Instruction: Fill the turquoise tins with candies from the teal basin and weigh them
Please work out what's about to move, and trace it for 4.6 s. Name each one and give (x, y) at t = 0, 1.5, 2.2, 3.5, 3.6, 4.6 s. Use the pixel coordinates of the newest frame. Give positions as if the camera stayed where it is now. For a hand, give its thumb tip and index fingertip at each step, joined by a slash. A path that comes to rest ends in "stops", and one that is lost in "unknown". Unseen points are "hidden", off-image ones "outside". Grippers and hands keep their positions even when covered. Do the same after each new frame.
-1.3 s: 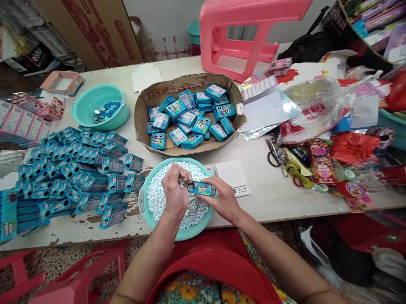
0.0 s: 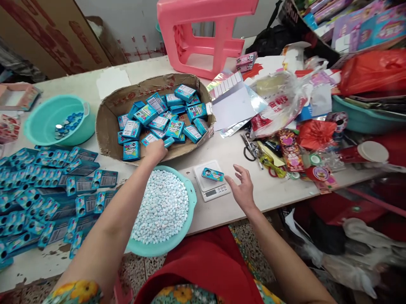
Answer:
turquoise candy tin: (213, 175) (203, 204) (193, 199) (213, 179) (213, 179) (112, 187)
turquoise candy tin: (167, 142) (252, 195) stops
left hand: (167, 150)/(161, 146) (193, 206)/(196, 194) (146, 204)/(148, 197) (181, 185)/(182, 180) (170, 188)/(171, 183) (106, 189)/(94, 177)
right hand: (226, 177)/(232, 166) (203, 211)/(207, 196) (189, 208)/(195, 194) (223, 187)/(231, 175) (217, 185)/(226, 171) (98, 196)/(106, 181)

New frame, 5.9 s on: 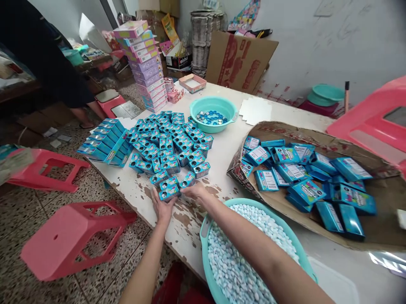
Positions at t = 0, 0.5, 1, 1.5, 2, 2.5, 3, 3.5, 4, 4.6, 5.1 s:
turquoise candy tin: outside outside outside outside (266, 275) (268, 265) (270, 265) (273, 264) (281, 269) (283, 271) outside

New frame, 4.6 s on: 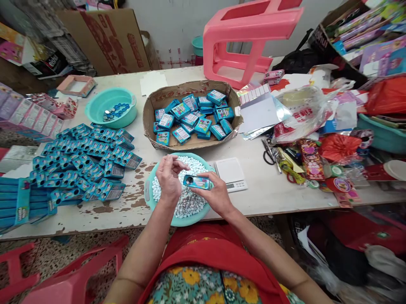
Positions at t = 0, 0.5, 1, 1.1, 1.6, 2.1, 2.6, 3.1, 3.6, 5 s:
turquoise candy tin: (196, 182) (215, 188) (195, 188) (192, 188) (192, 185) (191, 184) (194, 180) (201, 179) (208, 177) (236, 166)
turquoise candy tin: (203, 126) (203, 126) (203, 126) (203, 126) (203, 126) (203, 126) (203, 126) (203, 126) (203, 126) (211, 175)
left hand: (170, 156)/(176, 158) (196, 177)/(192, 176) (174, 164)/(175, 169) (172, 163)/(173, 169) (174, 162)/(173, 165) (172, 157)/(174, 167) (178, 148)/(179, 158) (189, 147)/(187, 156) (199, 163)/(199, 158) (209, 183)/(202, 164)
right hand: (194, 189)/(199, 177) (211, 192)/(216, 182) (192, 191)/(195, 182) (187, 191)/(190, 183) (185, 190)/(188, 181) (186, 188)/(189, 179) (191, 182)/(195, 172) (199, 181)/(202, 171) (209, 177)/(211, 167) (214, 179)/(216, 155)

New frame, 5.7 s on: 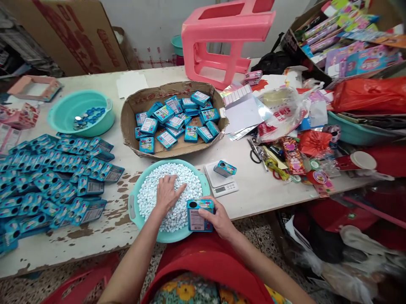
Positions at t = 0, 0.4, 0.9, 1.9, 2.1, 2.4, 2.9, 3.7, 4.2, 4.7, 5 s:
turquoise candy tin: (200, 215) (197, 205) (182, 202) (182, 197) (182, 197) (183, 196) (197, 198) (186, 203) (175, 208) (178, 202) (179, 201)
left hand: (184, 185)/(178, 177) (175, 184)/(174, 187) (159, 183)/(161, 185) (165, 174)/(166, 179) (166, 173)/(167, 177) (167, 173)/(169, 177) (178, 183)/(177, 180) (162, 183)/(165, 186) (153, 183)/(159, 197) (149, 179)/(159, 184) (155, 175)/(162, 181)
right hand: (201, 211)/(201, 202) (194, 202)/(198, 195) (175, 208)/(177, 196) (177, 203)/(179, 192) (177, 203)/(179, 192) (177, 201)/(180, 190) (195, 207)/(200, 193) (184, 210)/(188, 198) (173, 214)/(173, 203) (173, 209)/(174, 198) (175, 206)/(177, 195)

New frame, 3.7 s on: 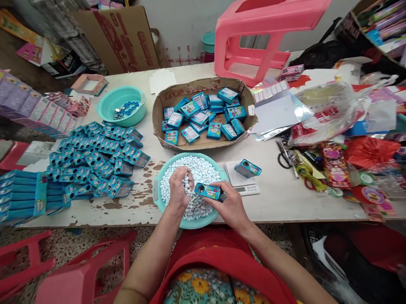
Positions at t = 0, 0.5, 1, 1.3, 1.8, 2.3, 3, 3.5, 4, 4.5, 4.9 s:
turquoise candy tin: (207, 192) (197, 194) (201, 189) (202, 188) (203, 186) (236, 190) (278, 202) (304, 202) (311, 203) (301, 202) (288, 200)
left hand: (188, 169)/(190, 172) (182, 167)/(185, 180) (180, 162)/(186, 168) (185, 160)/(189, 167) (187, 158)/(190, 163) (204, 175)/(200, 176) (199, 171)/(198, 171) (254, 161)/(251, 162) (253, 163)/(253, 161) (218, 165)/(213, 165) (198, 176)/(198, 176)
right hand: (206, 197)/(210, 187) (195, 199)/(196, 189) (197, 194)/(199, 184) (198, 192)/(201, 182) (199, 191)/(203, 180) (234, 196)/(240, 184) (277, 204)/(284, 198) (305, 204)/(310, 200) (313, 204)/(317, 201) (302, 202)/(308, 199) (288, 202)/(294, 197)

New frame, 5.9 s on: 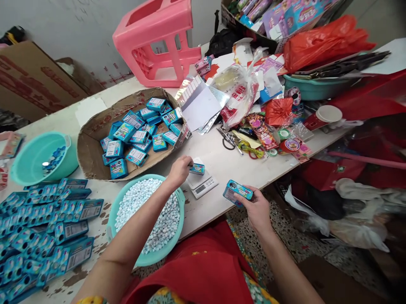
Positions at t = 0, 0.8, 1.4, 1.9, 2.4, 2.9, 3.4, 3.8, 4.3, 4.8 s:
turquoise candy tin: (197, 169) (197, 169) (197, 169) (197, 169) (197, 169) (197, 169) (199, 170) (113, 186) (81, 241) (55, 259)
turquoise candy tin: (238, 193) (225, 197) (227, 197) (233, 190) (233, 186) (232, 193) (235, 192) (217, 194) (174, 212) (159, 216)
left hand: (188, 167)/(193, 166) (155, 205)/(157, 203) (144, 202)/(145, 200) (187, 167)/(192, 168) (170, 170)/(174, 169) (175, 174)/(177, 173) (193, 175)/(195, 161) (118, 192)/(105, 186) (86, 235)/(75, 236) (148, 207)/(148, 212)
right hand: (236, 194)/(243, 187) (224, 199)/(231, 190) (224, 198)/(231, 190) (231, 191)/(238, 184) (231, 188)/(238, 181) (230, 194)/(237, 187) (231, 194)/(238, 187) (214, 198)/(221, 186) (174, 221)/(178, 204) (156, 224)/(161, 207)

